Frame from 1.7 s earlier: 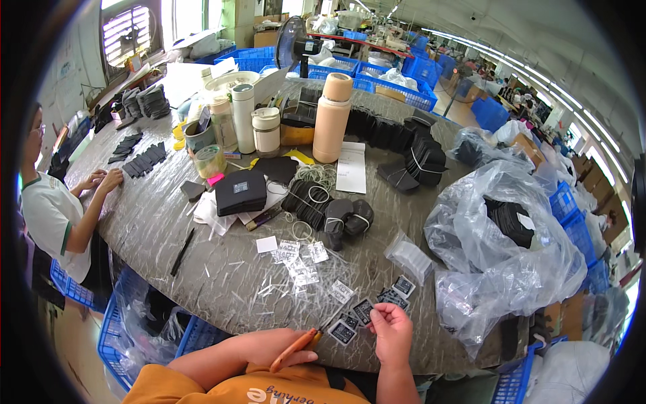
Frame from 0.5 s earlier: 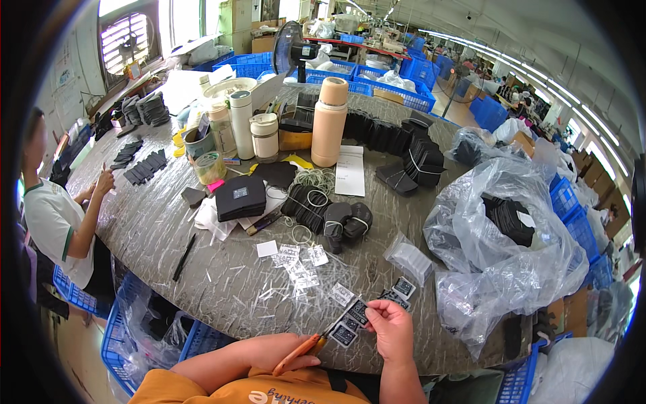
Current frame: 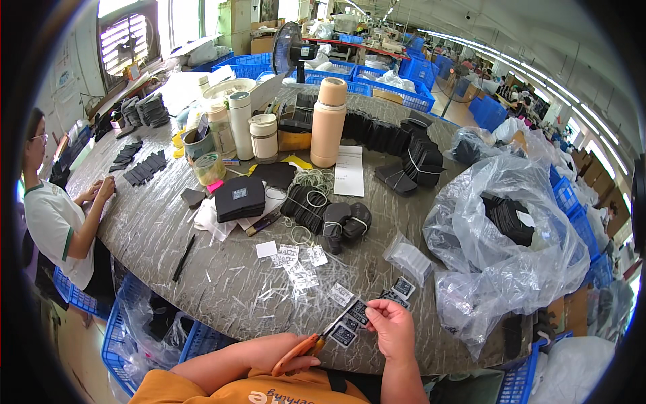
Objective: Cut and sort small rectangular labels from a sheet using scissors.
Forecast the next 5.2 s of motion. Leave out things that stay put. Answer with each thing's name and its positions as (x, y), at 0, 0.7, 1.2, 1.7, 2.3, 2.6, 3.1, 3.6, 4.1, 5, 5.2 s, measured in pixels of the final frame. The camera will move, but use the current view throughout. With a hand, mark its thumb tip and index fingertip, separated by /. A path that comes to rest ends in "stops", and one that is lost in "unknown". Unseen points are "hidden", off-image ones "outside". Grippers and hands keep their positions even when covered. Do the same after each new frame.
orange-handled scissors: (312, 343) (308, 328) (308, 328) (309, 341) (313, 348) (314, 349) (314, 349) (314, 347) (311, 335) (310, 336) (314, 347)
small black printed label: (359, 311) (388, 302) (387, 302) (387, 302) hidden hidden hidden hidden hidden hidden hidden
small black printed label: hidden (357, 321) (356, 320) (357, 323) (361, 317) (360, 318) (360, 318) (376, 309) (388, 302) (388, 300) hidden
small black printed label: hidden hidden hidden hidden hidden hidden hidden hidden (345, 330) (346, 330) (362, 319)
left hand: (322, 362)/(305, 368) (318, 345)/(308, 354) (320, 343)/(313, 349) (320, 357)/(307, 362) (322, 367)/(303, 369) (324, 368)/(304, 370) (321, 368)/(305, 370) (321, 368)/(305, 374) (322, 350)/(309, 363) (320, 351)/(313, 355) (324, 366)/(311, 369)
right hand: (370, 309)/(369, 304) (398, 305)/(401, 300) (361, 329)/(369, 329) (363, 326)/(367, 324) (372, 316)/(375, 312) stops

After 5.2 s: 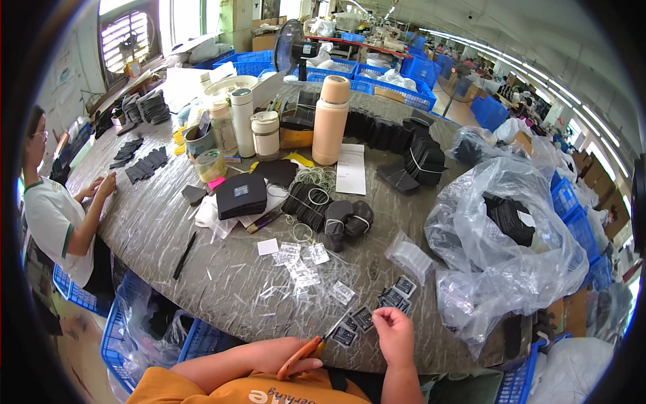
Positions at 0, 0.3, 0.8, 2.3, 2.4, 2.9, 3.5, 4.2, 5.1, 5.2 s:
orange-handled scissors: (315, 345) (316, 346) (317, 348) (317, 347) (317, 347) (311, 330) (313, 328) (318, 345) stops
small black printed label: (363, 317) (366, 314) (367, 316) (364, 317) (364, 317) (387, 304) (389, 305) hidden hidden hidden
small black printed label: hidden hidden hidden hidden hidden (350, 323) (351, 323) (368, 312) stops
left hand: (326, 365)/(311, 367) (325, 366)/(311, 370) (326, 367)/(312, 371) (324, 368)/(307, 372) (324, 367)/(306, 372) (323, 348)/(310, 363) (321, 346)/(312, 357) (326, 364)/(311, 368) stops

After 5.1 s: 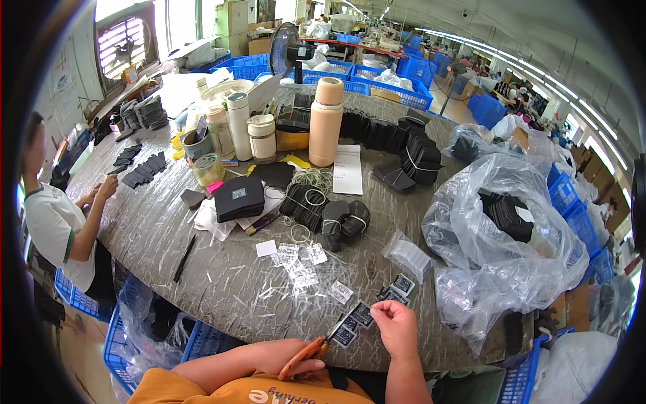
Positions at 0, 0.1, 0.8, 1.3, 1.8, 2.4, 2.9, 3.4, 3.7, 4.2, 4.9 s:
orange-handled scissors: (317, 345) (317, 345) (317, 346) (317, 346) (312, 328) (305, 279) (293, 278) (304, 325) (308, 334) (313, 340) (316, 342)
small black printed label: (362, 314) (362, 314) (362, 315) (363, 319) (363, 322) (386, 307) (385, 307) (385, 307) hidden hidden hidden
small black printed label: hidden hidden hidden hidden hidden (349, 321) (349, 321) (352, 329) (353, 331) (366, 314) (362, 315)
left hand: (327, 365)/(314, 371) (327, 366)/(313, 370) (325, 366)/(311, 370) (325, 365)/(307, 374) (325, 350)/(321, 356) (314, 312)/(302, 299) (304, 303)/(294, 294) (315, 340)/(307, 334) (318, 354)/(307, 354) (324, 362)/(308, 366) (325, 362)/(310, 366)

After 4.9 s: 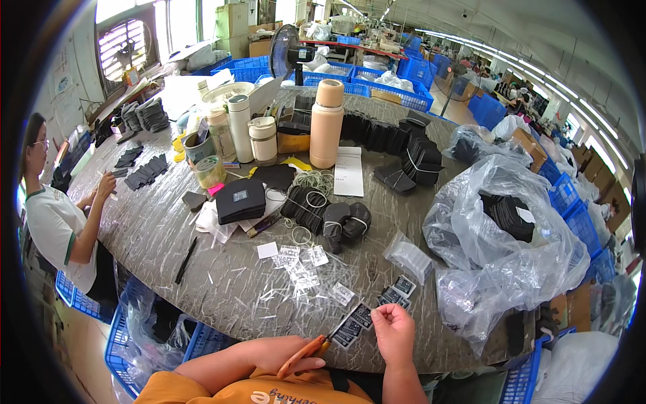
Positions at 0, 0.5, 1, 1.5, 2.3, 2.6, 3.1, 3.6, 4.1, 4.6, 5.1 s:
orange-handled scissors: (317, 343) (318, 344) (318, 344) (311, 327) (312, 328) (313, 331) (318, 348) stops
small black printed label: (363, 316) (363, 316) (364, 314) (390, 304) (390, 304) (390, 304) hidden hidden hidden hidden hidden
small black printed label: hidden hidden hidden (352, 326) (351, 327) (351, 328) (375, 315) (366, 319) stops
left hand: (326, 363)/(311, 367) (327, 363)/(311, 371) (326, 363)/(308, 373) (325, 342)/(314, 359) (325, 346)/(313, 359) (325, 350)/(317, 358) (330, 368)/(313, 370) (331, 368)/(313, 372) (329, 367)/(310, 372) (328, 370)/(313, 373) (330, 363)/(312, 376)
right hand: (375, 311)/(377, 313) (375, 310)/(377, 313) (376, 309)/(377, 311) (402, 299)/(403, 302) (357, 332)/(364, 324) (359, 332)/(366, 325) (375, 318)/(377, 316) (369, 320)/(371, 315) (369, 321)/(371, 316) unknown

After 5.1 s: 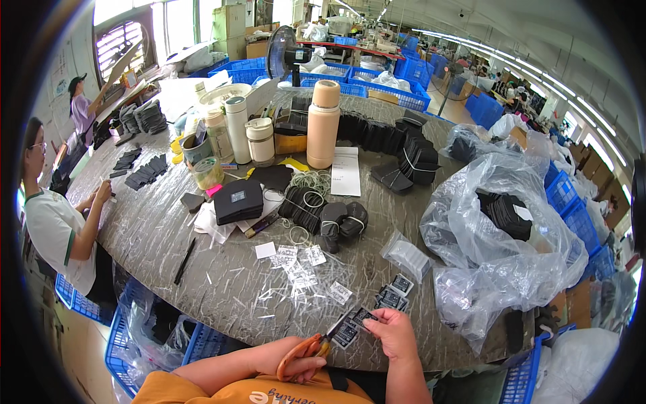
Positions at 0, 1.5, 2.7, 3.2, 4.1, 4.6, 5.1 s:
orange-handled scissors: (318, 344) (318, 348) (317, 349) (318, 348) (313, 332) (313, 332) (315, 341)
small black printed label: hidden (369, 314) (362, 317) (363, 318) (386, 304) (386, 304) hidden
small black printed label: hidden hidden hidden hidden (342, 337) (343, 336) (350, 323)
left hand: (328, 362)/(311, 375) (329, 367)/(314, 369) (326, 369)/(312, 372) (328, 368)/(310, 374) (324, 349)/(312, 363) (326, 348)/(313, 360) (327, 360)/(312, 368)
right hand: (367, 321)/(369, 314) (373, 314)/(377, 311) (367, 320)/(369, 313) (369, 320)/(372, 313) (392, 309)/(399, 309) (352, 336)/(359, 335) (363, 324)/(372, 322)

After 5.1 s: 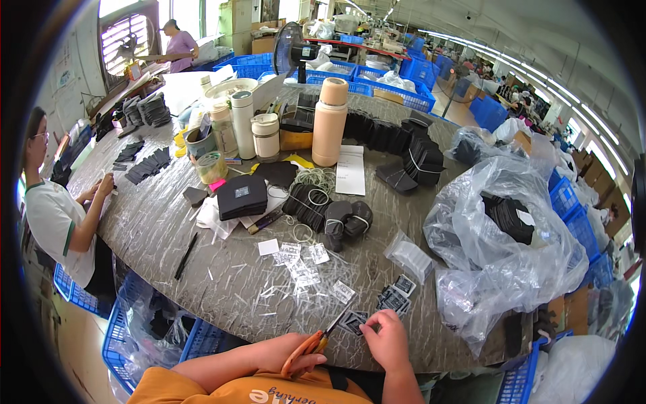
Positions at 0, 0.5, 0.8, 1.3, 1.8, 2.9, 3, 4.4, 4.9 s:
orange-handled scissors: (317, 340) (318, 348) (318, 348) (318, 348) (319, 347) (306, 318) (308, 318) (319, 347) (319, 348)
small black printed label: (352, 322) (369, 318) (365, 320) (366, 319) (367, 317) (388, 306) (388, 306) hidden hidden
small black printed label: hidden hidden hidden hidden hidden (354, 319) (354, 319) (371, 312) (366, 318)
left hand: (328, 359)/(312, 367) (329, 367)/(315, 369) (329, 367)/(322, 374) (327, 370)/(316, 371) (328, 368)/(310, 373) (318, 333)/(319, 341) (318, 333)/(320, 340) (330, 367)/(313, 369) (330, 368)/(317, 368)
right hand: (365, 324)/(373, 322) (378, 311)/(378, 311) (372, 314)/(373, 312) (374, 313)/(373, 311) (375, 310)/(376, 310) (397, 300)/(398, 299) (398, 300)/(399, 298) (377, 316)/(379, 311) (374, 321)/(375, 315)

